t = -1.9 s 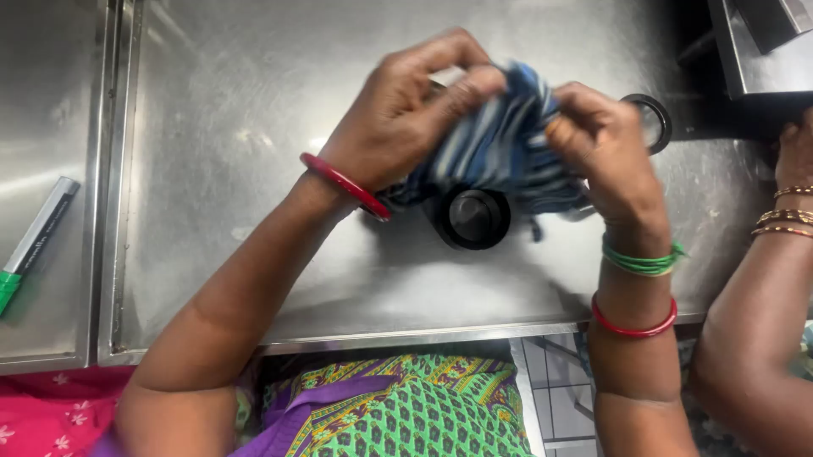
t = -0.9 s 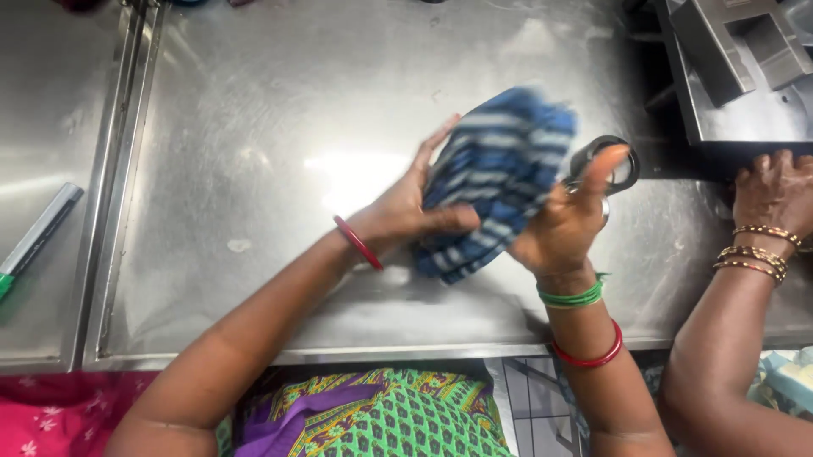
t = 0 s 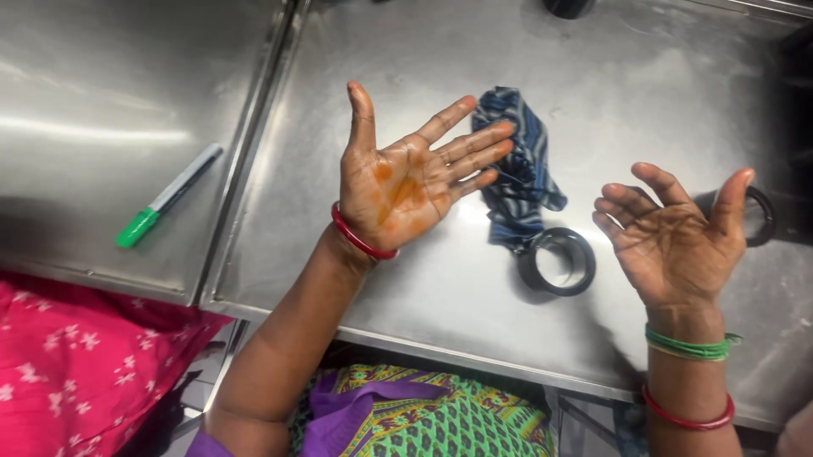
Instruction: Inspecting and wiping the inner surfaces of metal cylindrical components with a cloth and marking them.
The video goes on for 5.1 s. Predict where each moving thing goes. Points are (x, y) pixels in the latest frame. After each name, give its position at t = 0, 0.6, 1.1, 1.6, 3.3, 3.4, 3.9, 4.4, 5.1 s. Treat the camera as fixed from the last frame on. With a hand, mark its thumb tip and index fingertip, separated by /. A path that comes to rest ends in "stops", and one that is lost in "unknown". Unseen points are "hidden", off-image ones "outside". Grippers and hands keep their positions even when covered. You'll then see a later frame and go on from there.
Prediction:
dark blue striped rag: (518, 168) (521, 167) (443, 133) outside outside stops
bundle of blue striped cloths: hidden hidden hidden hidden hidden hidden hidden outside (674, 108)
left hand: (351, 94)/(473, 107) (465, 185)/(470, 123) (465, 133)/(466, 95) (474, 136)/(458, 96) unknown
right hand: (749, 184)/(644, 190) (527, 204)/(555, 135) (446, 176)/(450, 94) outside outside outside outside (799, 115)/(799, 124) (619, 150)/(648, 159)

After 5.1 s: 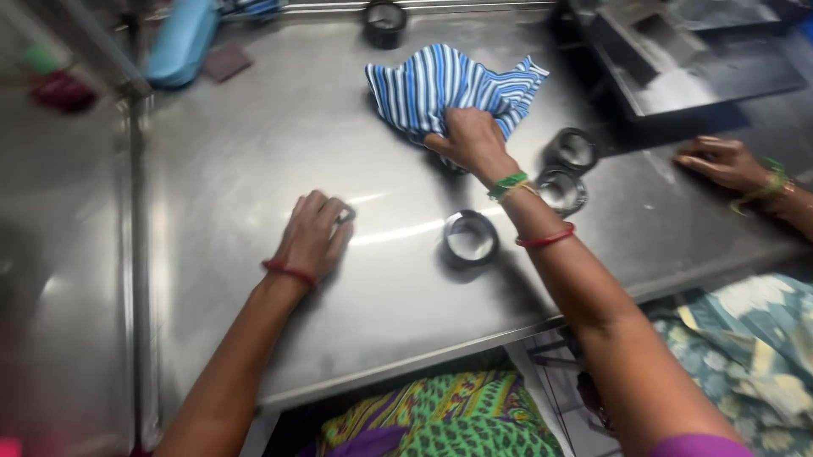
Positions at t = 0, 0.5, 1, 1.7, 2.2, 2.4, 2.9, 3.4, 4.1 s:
bundle of blue striped cloths: (451, 95) (366, 173) (371, 181) (373, 185) (372, 205) (332, 174) (343, 182) (373, 179) (360, 167)
left hand: (347, 227)/(344, 216) (319, 197)/(286, 170) (310, 215)/(284, 172) (330, 233)/(297, 177) (360, 132)/(360, 136) (292, 37)/(292, 17) (333, 93)/(313, 99) (348, 211)/(348, 208) (372, 213)/(369, 164)
right hand: (430, 140)/(454, 138) (382, 206)/(392, 190) (362, 277)/(365, 242) (396, 212)/(395, 210) (372, 157)/(400, 107) (385, 79)/(405, 57) (370, 168)/(403, 70) (431, 100)/(435, 92) (388, 219)/(393, 197)

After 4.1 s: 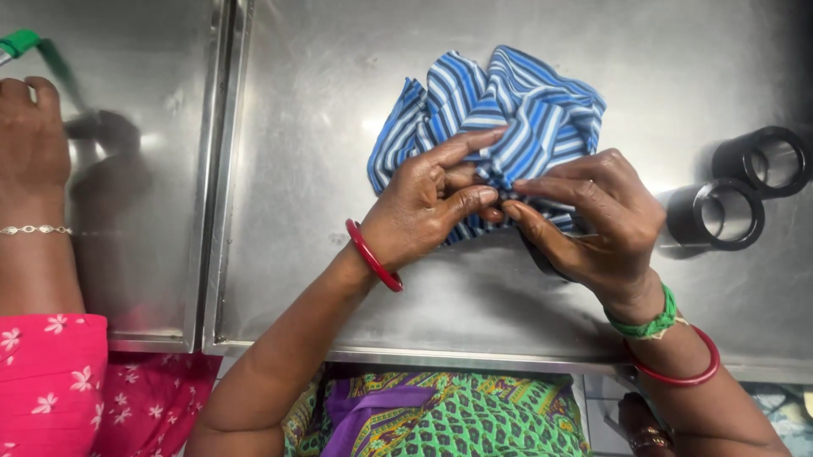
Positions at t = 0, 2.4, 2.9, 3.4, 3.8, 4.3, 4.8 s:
bundle of blue striped cloths: (495, 133) (526, 113) (497, 270) (478, 244) (471, 234) (462, 218) (456, 205)
blue and white striped cloth: hidden (388, 292) (247, 392) (310, 265) (313, 251) stops
left hand: (495, 195)/(505, 129) (51, 108)/(57, 109) (113, 281)/(121, 261) (315, 58)/(293, 61) (447, 258)/(440, 217) (428, 210)/(411, 173) (412, 164)/(434, 135)

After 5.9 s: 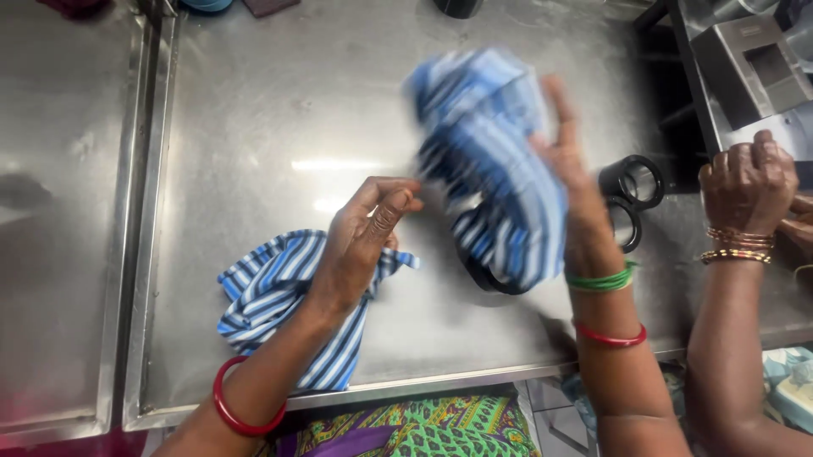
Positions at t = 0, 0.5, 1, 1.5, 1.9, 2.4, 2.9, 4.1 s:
bundle of blue striped cloths: (495, 165) (569, 113) (310, 389) stops
blue and white striped cloth: (290, 302) (289, 292) (251, 319) (321, 171) (358, 79) (284, 174) (304, 227) (304, 227)
left hand: (399, 195)/(414, 190) (356, 163)/(369, 167) (295, 128)/(297, 102) (245, 152)/(226, 130) (99, 92)/(80, 88) (124, 328)/(94, 257) (182, 198)/(64, 114) (438, 226)/(427, 197)
right hand: (540, 139)/(545, 83) (591, 104)/(638, 61) (354, 248)/(383, 146) (439, 33)/(440, 83) (596, 2)/(575, 34) unknown

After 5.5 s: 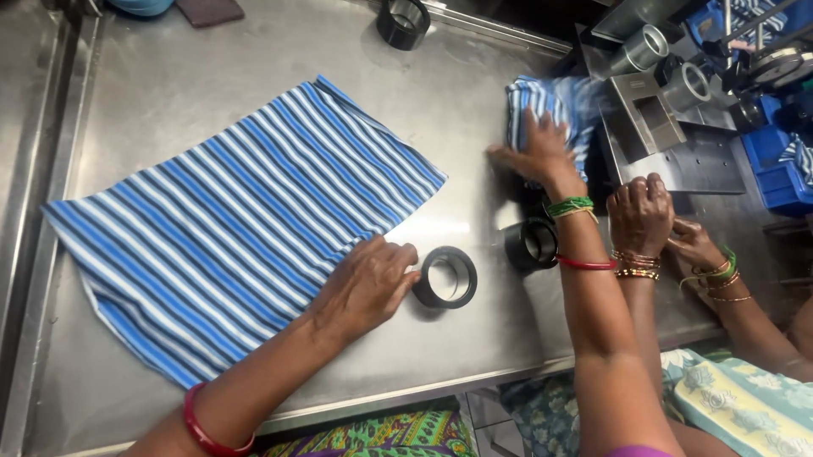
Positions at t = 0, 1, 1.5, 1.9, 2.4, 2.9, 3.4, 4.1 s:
blue and white striped cloth: (241, 222) (241, 222) (241, 222) (241, 222) (241, 222) (241, 222) (241, 222) (212, 196)
left hand: (419, 280)/(407, 273) (242, 254)/(230, 258) outside outside (408, 287)/(410, 222) (424, 302)/(405, 255) (409, 318)/(385, 298) (301, 262)/(281, 227)

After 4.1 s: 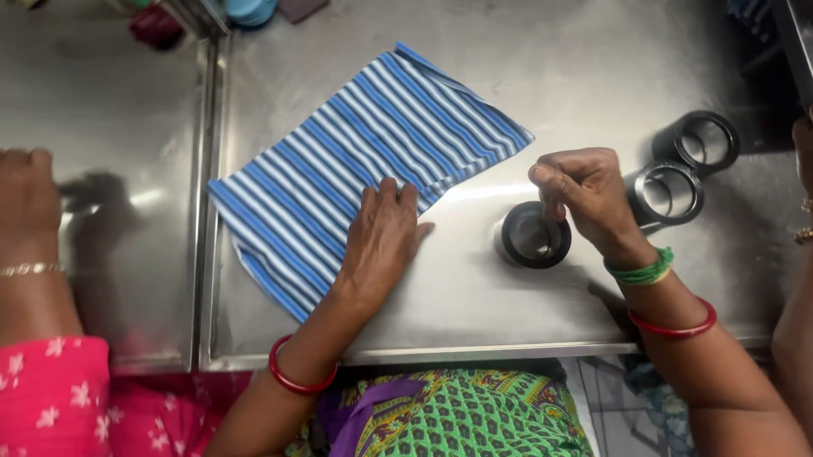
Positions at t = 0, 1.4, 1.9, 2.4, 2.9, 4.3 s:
blue and white striped cloth: (356, 171) (661, 187) (566, 190) (514, 176) (463, 307) (486, 282)
black-rimmed metal cylinder: (533, 235) (548, 150) (493, 176) (445, 225) (445, 225) (409, 269)
left hand: (427, 228)/(410, 196) (634, 184)/(652, 125) (574, 168)/(558, 127) (351, 149)/(371, 138) (350, 147)/(384, 139) (413, 247)/(424, 258)
right hand: (536, 182)/(550, 216) (634, 147)/(683, 126) (532, 175)/(532, 139) (471, 194)/(474, 183) (524, 300)/(505, 325) (460, 309)/(462, 278)

